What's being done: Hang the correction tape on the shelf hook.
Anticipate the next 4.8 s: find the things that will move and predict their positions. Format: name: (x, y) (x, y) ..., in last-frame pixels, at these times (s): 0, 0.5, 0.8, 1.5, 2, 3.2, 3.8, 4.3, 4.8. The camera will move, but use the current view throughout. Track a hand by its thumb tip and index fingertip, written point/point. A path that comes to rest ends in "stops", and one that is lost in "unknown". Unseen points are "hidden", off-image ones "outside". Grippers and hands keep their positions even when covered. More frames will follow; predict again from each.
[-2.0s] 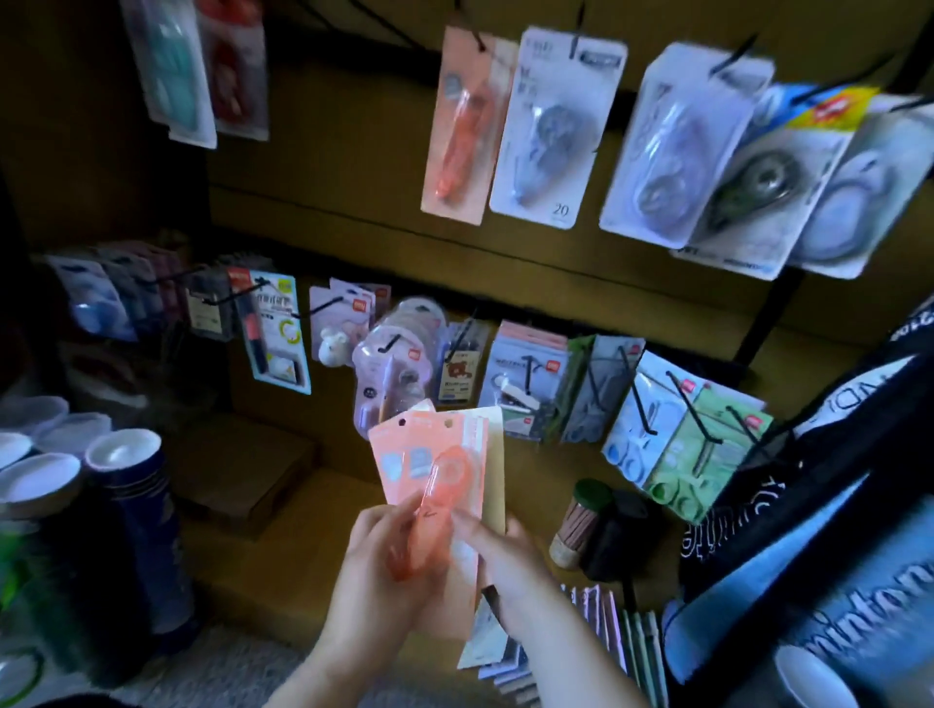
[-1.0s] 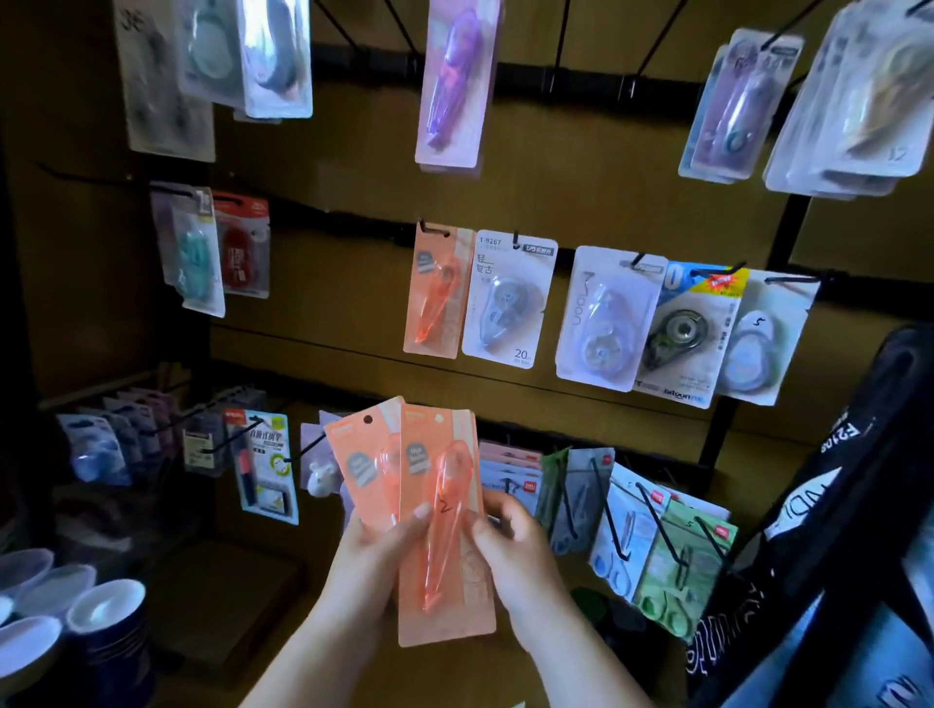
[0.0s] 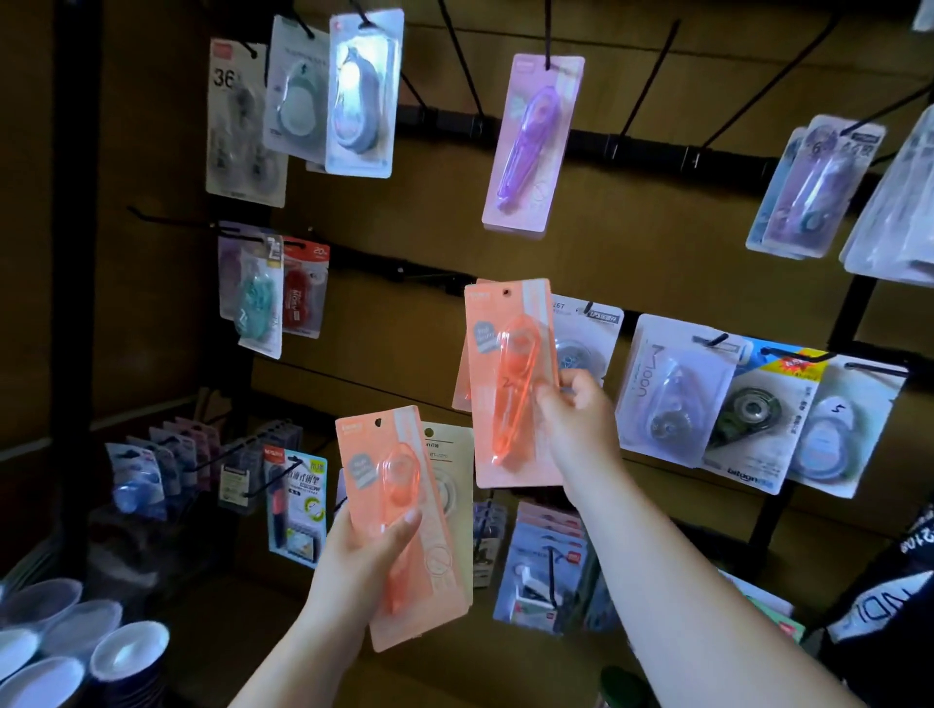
orange correction tape pack: (514, 384) (504, 372) (500, 380) (487, 351) (446, 372) stops
orange correction tape pack: (398, 523) (396, 521) (391, 520) (371, 512) (412, 512) (498, 382) (493, 377) (483, 365) (479, 368)
beige correction tape pack: (450, 496) (444, 495) (441, 492) (423, 485) (462, 493) (396, 485) (384, 482) (368, 472) (384, 420)
left hand: (431, 510)/(412, 476) (420, 503)/(400, 485) (417, 504)/(400, 485) (397, 495)/(381, 475) (436, 505)/(419, 478) (391, 485)/(374, 462) (379, 482)/(362, 459) (361, 474)/(347, 451) (372, 425)/(345, 396)
right hand: (538, 372)/(534, 379) (524, 363)/(520, 375) (523, 370)/(519, 378) (485, 417)/(491, 423) (426, 457)/(428, 457) (536, 337)/(523, 333) (531, 338)/(519, 336) (514, 340)/(519, 331) (485, 315)/(490, 279)

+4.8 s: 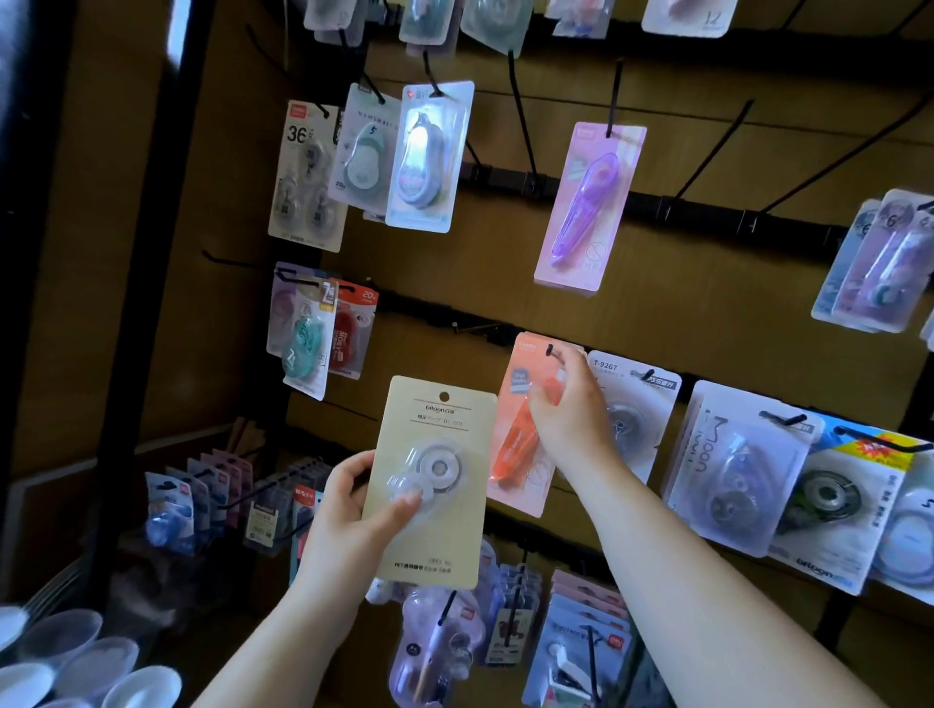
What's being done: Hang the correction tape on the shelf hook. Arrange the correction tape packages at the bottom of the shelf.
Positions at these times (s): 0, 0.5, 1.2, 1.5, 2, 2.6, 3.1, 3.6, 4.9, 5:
orange correction tape pack: (525, 426) (521, 422) (518, 420) (524, 417) (536, 422) (519, 400) stops
beige correction tape pack: (432, 482) (443, 392) (449, 392) (460, 383) (466, 372) stops
left hand: (418, 485)/(394, 454) (429, 392)/(409, 356) (431, 392)/(424, 400) (445, 384)/(433, 409) (404, 427)/(391, 433) outside outside outside outside outside
right hand: (538, 375)/(543, 337) (541, 372)/(544, 334) (537, 376)/(541, 332) (534, 378)/(538, 334) (522, 432)/(531, 366) outside outside outside outside outside

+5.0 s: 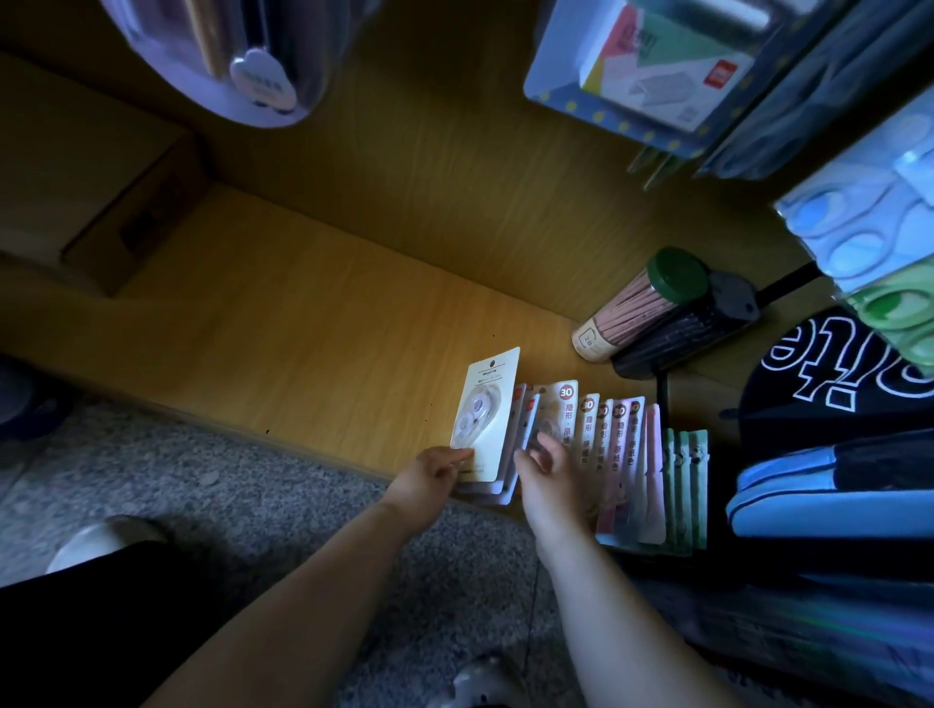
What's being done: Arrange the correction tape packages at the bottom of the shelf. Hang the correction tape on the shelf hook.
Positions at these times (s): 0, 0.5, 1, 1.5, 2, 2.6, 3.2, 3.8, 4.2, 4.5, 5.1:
beige correction tape pack: (485, 413) (477, 408) (480, 394) (493, 444) hidden hidden hidden hidden hidden hidden hidden
pale lavender correction tape pack: (511, 435) (512, 411) (480, 480) (478, 546) hidden hidden hidden hidden hidden hidden hidden
pale lavender correction tape pack: (524, 442) (524, 413) (491, 492) (505, 567) hidden hidden hidden hidden hidden hidden hidden
left hand: (450, 461)/(466, 450) (437, 470)/(461, 452) (438, 410)/(435, 414) outside/(480, 468) unknown
right hand: (514, 450)/(525, 432) (477, 435)/(513, 419) (475, 431)/(484, 413) (489, 512)/(482, 447) unknown

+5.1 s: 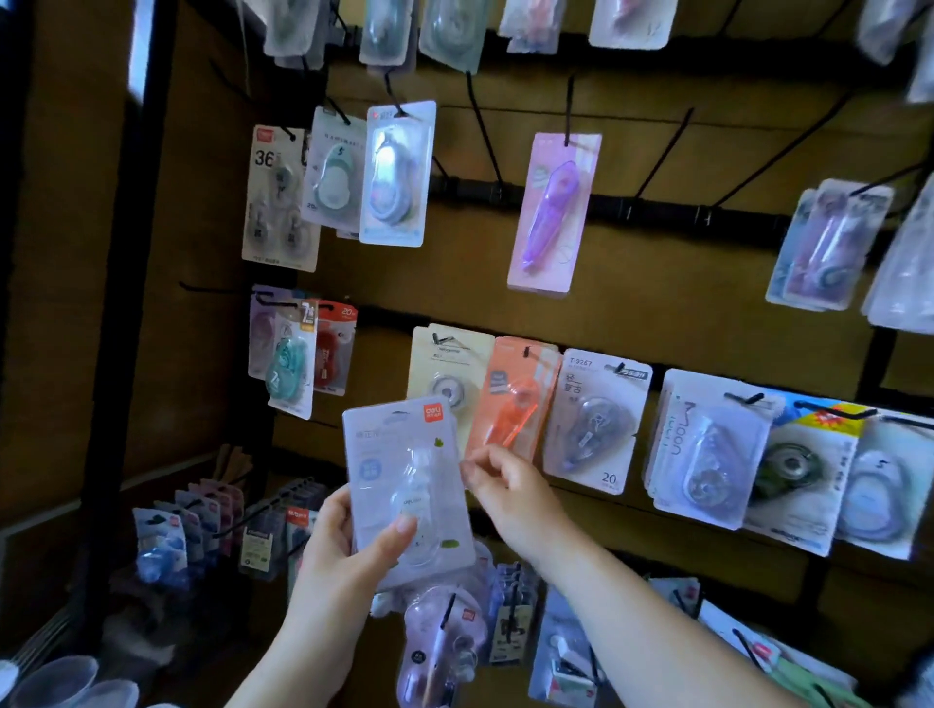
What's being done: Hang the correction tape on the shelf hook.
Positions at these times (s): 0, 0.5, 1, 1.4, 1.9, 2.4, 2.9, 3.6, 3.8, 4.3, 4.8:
pale lavender correction tape pack: (409, 491) (641, 464) (800, 452) (830, 411) outside (891, 129) (864, 178) (829, 195) stops
pale lavender correction tape pack: hidden (590, 559) (625, 458) (657, 454) (665, 421) (631, 395) (625, 404) (629, 409) (634, 388) (658, 349) (799, 174)
left hand: (411, 514)/(390, 479) (622, 482)/(593, 444) (745, 475)/(718, 439) (747, 442)/(733, 417) (712, 410)/(705, 385) (682, 376)/(667, 356) (664, 386)/(655, 363) (668, 393)/(658, 371) (669, 373)/(666, 350) (701, 334)/(696, 320) (677, 371)/(677, 328)
right hand: (453, 459)/(452, 477) (651, 455)/(657, 466) (766, 464)/(757, 454) (796, 426)/(790, 410) (889, 277)/(899, 271) (870, 136)/(847, 144) (854, 187)/(845, 196) (781, 288)/(769, 287) (722, 326)/(717, 332) (726, 341)/(725, 342) (877, 162)/(857, 169)

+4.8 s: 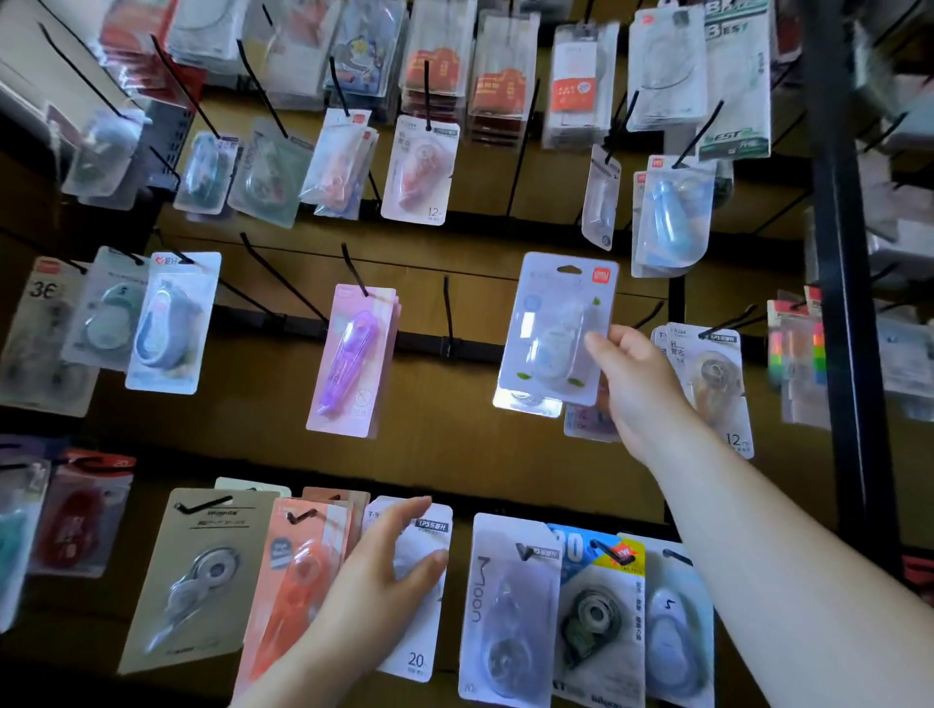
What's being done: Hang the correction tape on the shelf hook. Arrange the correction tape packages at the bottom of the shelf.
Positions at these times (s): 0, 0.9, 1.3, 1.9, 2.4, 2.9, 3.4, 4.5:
pale lavender correction tape pack: (558, 327) (553, 350) (540, 361) (530, 357) stops
left hand: (444, 532)/(440, 484) (425, 549)/(423, 501) (421, 547)/(415, 489) (387, 596)/(393, 557) outside outside outside outside
right hand: (584, 327)/(570, 333) (577, 345)/(565, 355) (557, 356)/(555, 371) (582, 439)/(573, 444) outside outside outside outside

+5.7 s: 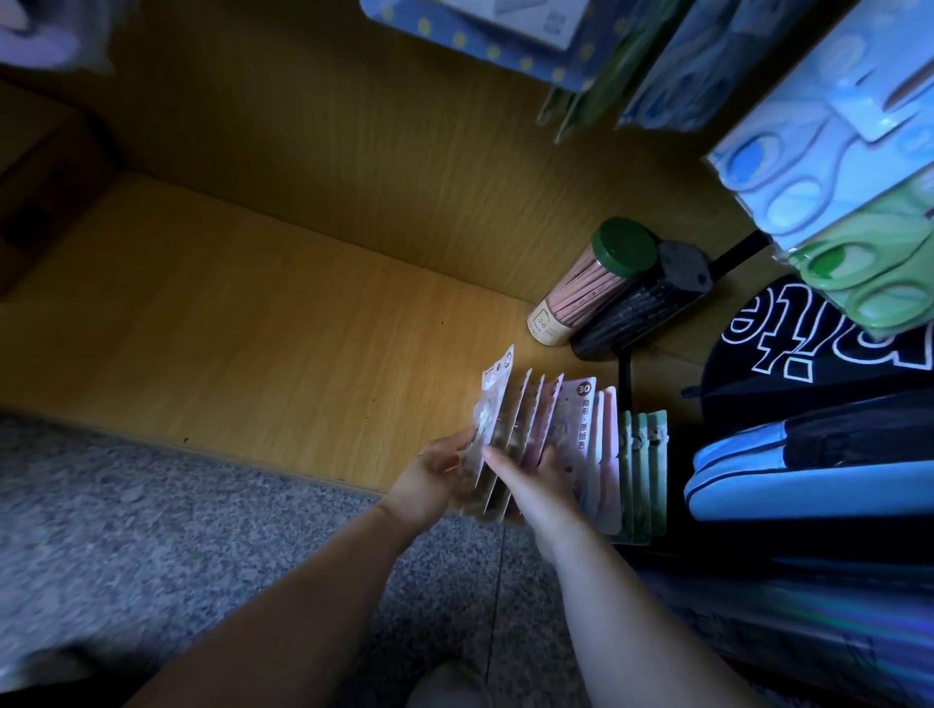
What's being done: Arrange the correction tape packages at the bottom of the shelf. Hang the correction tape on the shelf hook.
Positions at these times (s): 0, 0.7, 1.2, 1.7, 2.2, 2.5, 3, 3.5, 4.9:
cartoon cat correction tape pack: (490, 416) (506, 384) (531, 427) hidden hidden hidden hidden hidden hidden
stack of cartoon cat correction tape packs: (530, 431) (499, 473) (483, 653) hidden hidden hidden hidden hidden hidden
left hand: (466, 461)/(488, 422) (477, 412)/(485, 392) (427, 381)/(368, 360) unknown
right hand: (479, 444)/(510, 436) (498, 422)/(490, 415) (492, 407)/(477, 350) unknown

